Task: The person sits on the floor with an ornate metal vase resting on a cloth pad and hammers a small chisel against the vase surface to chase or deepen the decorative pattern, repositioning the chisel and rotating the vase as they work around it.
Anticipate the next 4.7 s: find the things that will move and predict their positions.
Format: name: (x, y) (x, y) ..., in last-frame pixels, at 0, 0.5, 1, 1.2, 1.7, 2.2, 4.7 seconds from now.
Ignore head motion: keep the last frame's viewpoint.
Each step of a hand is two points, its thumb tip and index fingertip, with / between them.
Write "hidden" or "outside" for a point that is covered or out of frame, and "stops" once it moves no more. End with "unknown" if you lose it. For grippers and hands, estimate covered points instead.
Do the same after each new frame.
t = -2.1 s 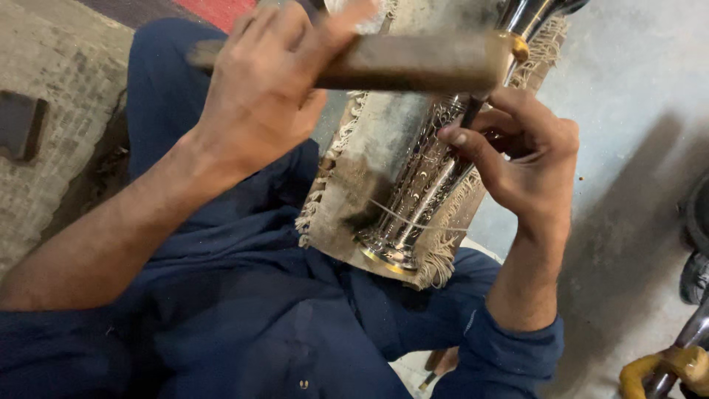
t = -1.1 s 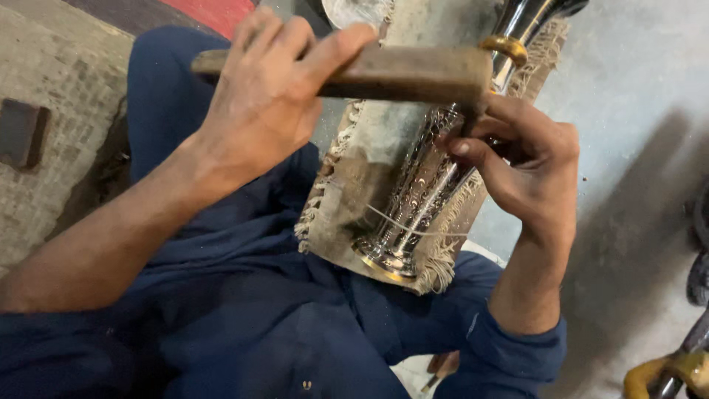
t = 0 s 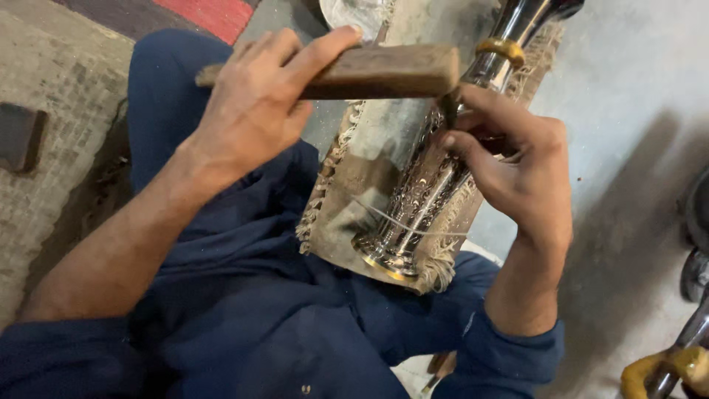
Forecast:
wooden mallet stick: (332, 73) (303, 95) (277, 160) (277, 160) (277, 160) (313, 117) (427, 33)
small dark metal chisel: (450, 113) (566, 129) (574, 156) (545, 196) (503, 191) (479, 158) (482, 159)
ornate metal vase with gold bands: (434, 164) (434, 164) (434, 164) (442, 157) (447, 155) (440, 154) (440, 154)
left hand: (309, 89)/(331, 28) (280, 143)/(295, 86) (385, 252)/(413, 242) (425, 291)/(445, 280) (374, 239)/(392, 228) (281, 159)/(304, 115) (376, 1)/outside
right hand: (449, 136)/(458, 92) (546, 131)/(562, 114) (566, 148)/(565, 152) (541, 194)/(545, 186) (487, 187)/(517, 177) (462, 154)/(500, 142) (466, 151)/(499, 160)

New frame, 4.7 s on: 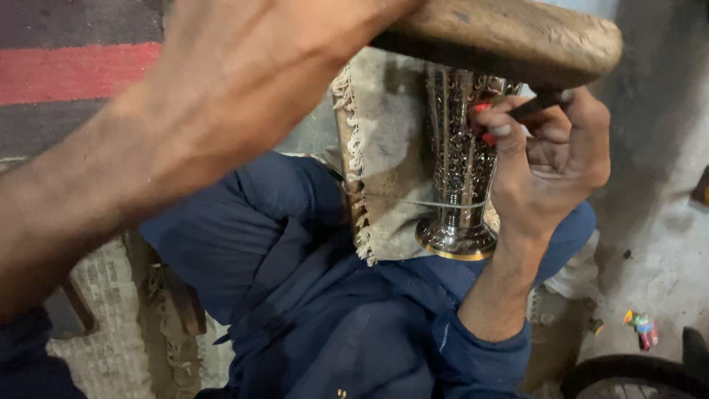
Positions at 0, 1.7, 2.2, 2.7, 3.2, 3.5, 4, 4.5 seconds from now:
wooden mallet stick: (427, 24) hidden (471, 21) (450, 6) (444, 8) outside outside (454, 3)
small dark metal chisel: (525, 109) (537, 105) (534, 106) (531, 105) (527, 105) (529, 107) (538, 116) (605, 103)
right hand: (504, 109)/(547, 101) (507, 105)/(555, 89) (510, 106)/(551, 91) (508, 108)/(552, 81) (505, 106)/(542, 81) (505, 110)/(545, 78) (514, 114)/(557, 99) (572, 105)/(604, 88)

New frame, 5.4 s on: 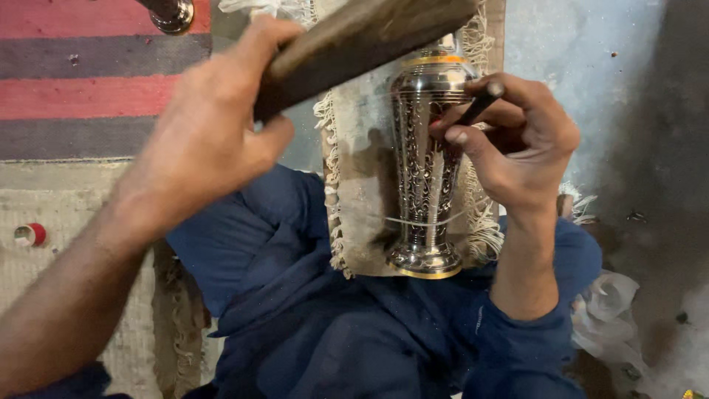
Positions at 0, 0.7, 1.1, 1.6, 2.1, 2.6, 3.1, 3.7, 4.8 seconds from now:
wooden mallet stick: (327, 58) (348, 31) (364, 29) (349, 43) (354, 19) (360, 20) (327, 58) (298, 92) (332, 58)
small dark metal chisel: (472, 112) (469, 110) (467, 108) (466, 112) (465, 111) (481, 111) (482, 126) (467, 98) (455, 99)
left hand: (285, 118)/(297, 41) (300, 82)/(328, 5) (305, 72)/outside (307, 70)/outside (294, 57)/outside (291, 64)/outside unknown
right hand: (455, 121)/(478, 89) (456, 122)/(477, 85) (454, 123)/(471, 85) (454, 125)/(468, 82) (454, 126)/(469, 80) (463, 125)/(485, 84) (463, 134)/(499, 104) (463, 120)/(473, 74) (444, 121)/(453, 71)

